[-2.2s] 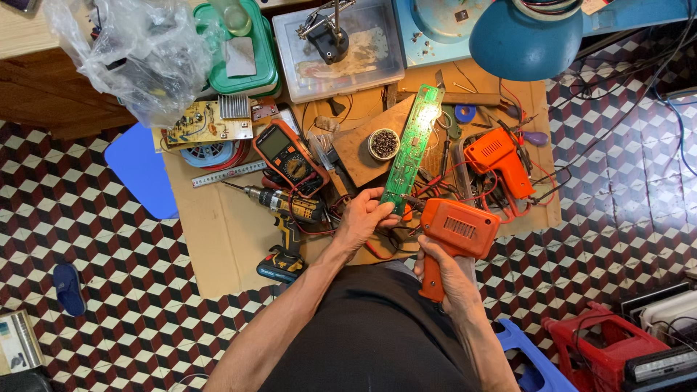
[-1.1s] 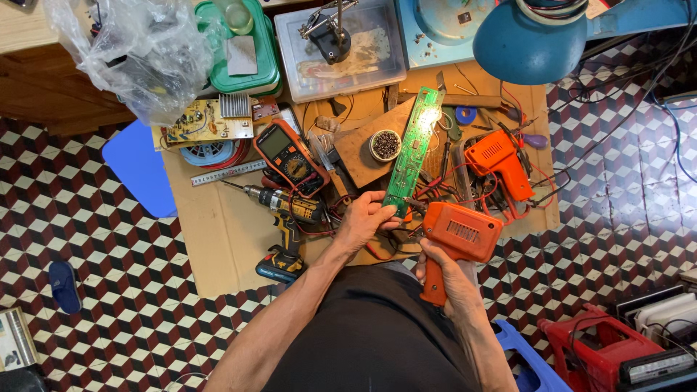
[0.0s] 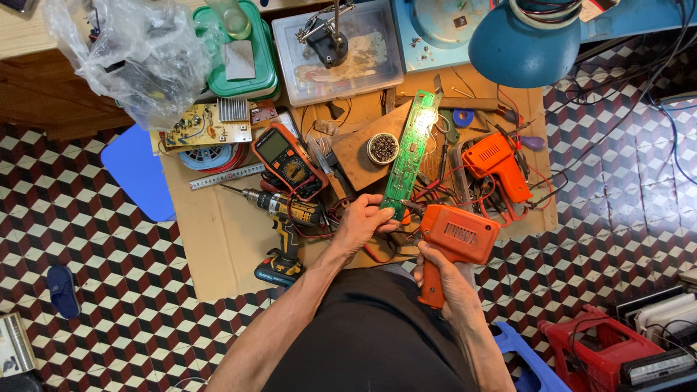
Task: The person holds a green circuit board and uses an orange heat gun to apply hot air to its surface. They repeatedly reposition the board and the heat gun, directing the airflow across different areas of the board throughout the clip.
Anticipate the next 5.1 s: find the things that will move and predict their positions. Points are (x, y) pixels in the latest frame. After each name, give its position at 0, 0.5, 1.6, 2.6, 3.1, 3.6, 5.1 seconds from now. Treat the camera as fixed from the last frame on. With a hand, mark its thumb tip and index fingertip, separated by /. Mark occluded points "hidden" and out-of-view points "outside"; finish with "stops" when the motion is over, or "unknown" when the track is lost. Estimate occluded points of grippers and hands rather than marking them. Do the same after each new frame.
long green circuit board: (411, 155) (410, 155) (409, 155) (409, 154) (410, 154) (410, 156) (433, 174)
orange soldering heat gun: (460, 234) (462, 234) (461, 234) (460, 232) (461, 233) (461, 233) (501, 203)
left hand: (389, 209)/(384, 199) (388, 208)/(384, 200) (388, 209)/(386, 195) (390, 208)/(386, 199) (391, 207)/(384, 195) (390, 208)/(385, 198) (406, 223)/(406, 210)
right hand: (424, 247)/(424, 245) (425, 247)/(424, 246) (426, 248)/(423, 242) (423, 246)/(419, 241) (425, 246)/(423, 241) (427, 247)/(422, 243) (458, 209)/(459, 200)

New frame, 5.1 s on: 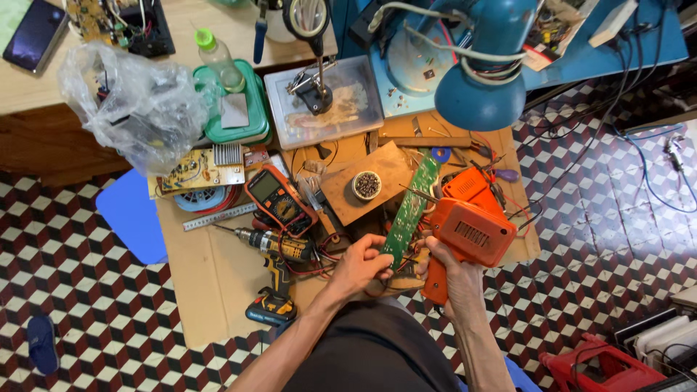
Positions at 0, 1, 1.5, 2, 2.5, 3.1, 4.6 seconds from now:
long green circuit board: (412, 210) (339, 268) (324, 257) (406, 193) (391, 177) (411, 163) (405, 158)
orange soldering heat gun: (470, 232) (439, 212) (439, 212) (522, 249) (476, 226) (508, 227) (472, 222)
left hand: (390, 257)/(390, 245) (307, 272)/(313, 261) (262, 256)/(280, 252) (370, 233)/(376, 219) (387, 229)/(384, 219) (403, 213)/(398, 203) (398, 212)/(388, 202)
right hand: (432, 240)/(434, 232) (408, 227)/(407, 224) (407, 222)/(409, 220) (475, 249)/(474, 238) (443, 245)/(440, 243) (472, 243)/(469, 234) (441, 243)/(440, 241)

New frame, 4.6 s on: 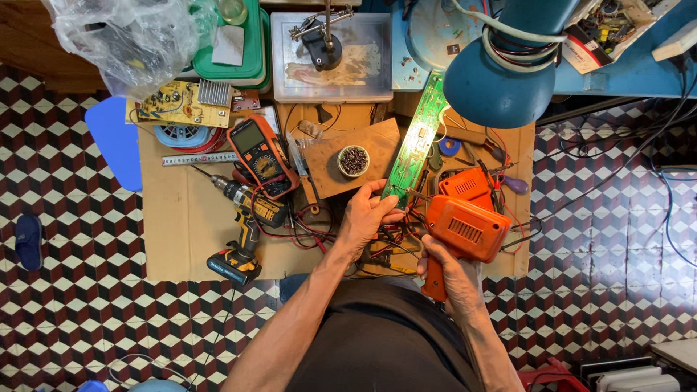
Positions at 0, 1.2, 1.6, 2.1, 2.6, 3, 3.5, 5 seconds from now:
long green circuit board: (418, 139) (418, 140) (419, 141) (419, 140) (418, 141) (419, 140) (416, 163) (384, 195)
orange soldering heat gun: (467, 228) (470, 226) (468, 226) (469, 226) (470, 226) (475, 226) (502, 239) (523, 257)
left hand: (394, 196)/(388, 183) (394, 197)/(389, 183) (394, 198)/(390, 184) (395, 198)/(389, 183) (395, 197)/(391, 186) (394, 197)/(388, 187) (391, 219)/(382, 208) (418, 78)/(424, 49)
right hand: (428, 241)/(428, 238) (431, 242)/(430, 245) (429, 240)/(430, 237) (429, 238)/(425, 233) (431, 239)/(429, 237) (437, 240)/(431, 235) (464, 248)/(455, 241) (484, 258)/(475, 251)

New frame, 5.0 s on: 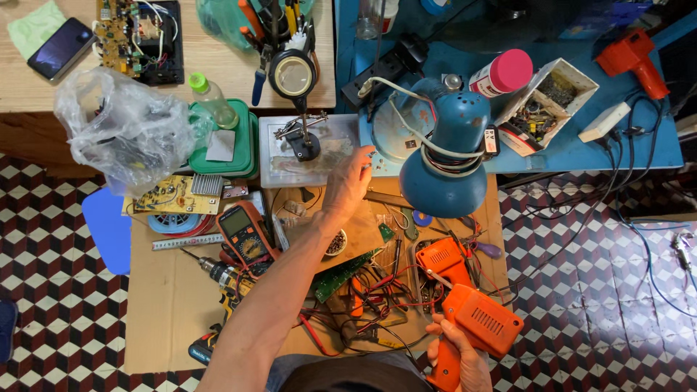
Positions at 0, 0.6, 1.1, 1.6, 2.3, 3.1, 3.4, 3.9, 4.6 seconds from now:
long green circuit board: (348, 267) (348, 267) (348, 267) (348, 267) (329, 274) (343, 268) (353, 283) (366, 297) (371, 302)
orange soldering heat gun: (482, 319) (482, 318) (479, 319) (476, 310) (384, 277) (374, 285) (436, 355) (476, 357) (474, 309)
left hand: (368, 166)/(369, 145) (374, 163)/(377, 136) (380, 172)/(368, 143) (338, 165)/(337, 158) (317, 309)/(302, 283) (331, 295)/(329, 284) (317, 310)/(314, 302) (306, 325)/(298, 325) (312, 337)/(311, 337)
right hand: (446, 322)/(440, 315) (446, 320)/(440, 316) (443, 322)/(437, 318) (441, 317)/(434, 311) (353, 297)/(358, 288) (341, 299)/(344, 293) (391, 345)/(395, 330) (441, 334)/(437, 325) (429, 292)/(438, 281)

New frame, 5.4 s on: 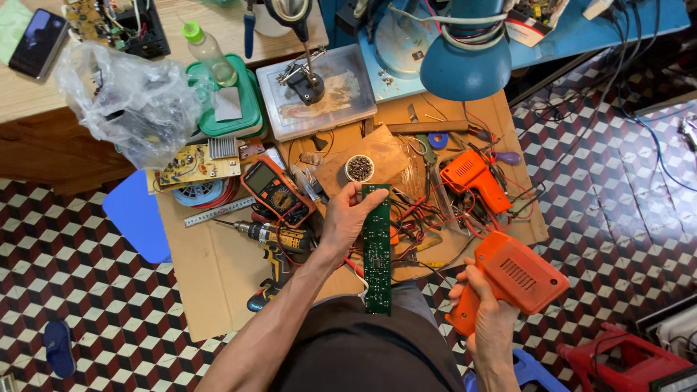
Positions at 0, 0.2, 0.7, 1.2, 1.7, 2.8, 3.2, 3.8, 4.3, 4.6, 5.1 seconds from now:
long green circuit board: (377, 249) (374, 260) (332, 247) (345, 264) (371, 257) (378, 262) stops
orange soldering heat gun: (519, 272) (493, 252) (443, 211) (424, 218) (466, 219) (463, 227) (465, 227) (476, 220) stops
left hand: (380, 193)/(378, 191) (373, 203)/(375, 201) (322, 190)/(327, 184) (342, 207)/(343, 202) (377, 198)/(380, 192) (386, 203)/(386, 194) (390, 204)/(388, 195) (394, 203)/(395, 195) stops
right hand: (474, 271)/(472, 261) (451, 253)/(449, 243) (407, 227)/(405, 221) (392, 233)/(392, 230) (427, 232)/(422, 222) (425, 240)/(422, 233) (429, 240)/(424, 236) (443, 236)/(441, 231) stops

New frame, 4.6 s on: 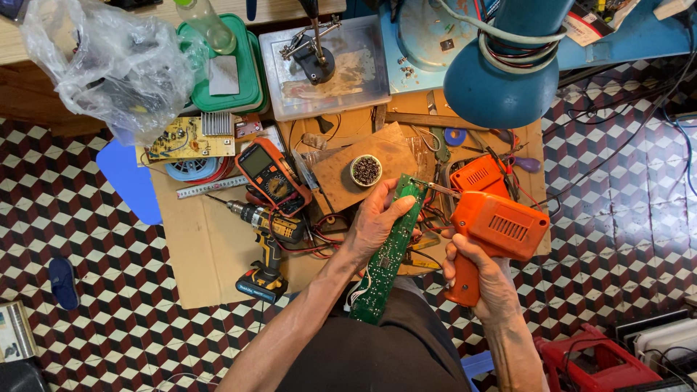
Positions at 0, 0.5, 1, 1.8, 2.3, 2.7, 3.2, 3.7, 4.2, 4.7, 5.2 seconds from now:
long green circuit board: (389, 249) (388, 250) (382, 251) (383, 252) (385, 251) (382, 252) (383, 251) (377, 247) (375, 249) (316, 246) (314, 233)
orange soldering heat gun: (501, 225) (502, 222) (497, 221) (494, 220) (497, 223) (491, 221) (493, 223) (497, 226) (497, 228) (443, 209) (435, 210)
left hand: (410, 198)/(411, 181) (410, 199)/(412, 180) (400, 196)/(403, 184) (403, 197)/(404, 186) (400, 197)/(401, 185) (400, 198)/(399, 186) (400, 197)/(398, 185) (389, 194)/(391, 190) (389, 195)/(398, 189) (307, 188)/(310, 181) (314, 182)/(317, 171)
right hand: (460, 241)/(450, 232) (463, 238)/(452, 231) (457, 239)/(447, 233) (453, 239)/(444, 231) (451, 238)/(447, 230) (450, 238)/(444, 231) (451, 240)/(444, 233) (457, 241)/(446, 233) (457, 244)/(446, 236) (407, 225)/(409, 217) (399, 224)/(400, 219)

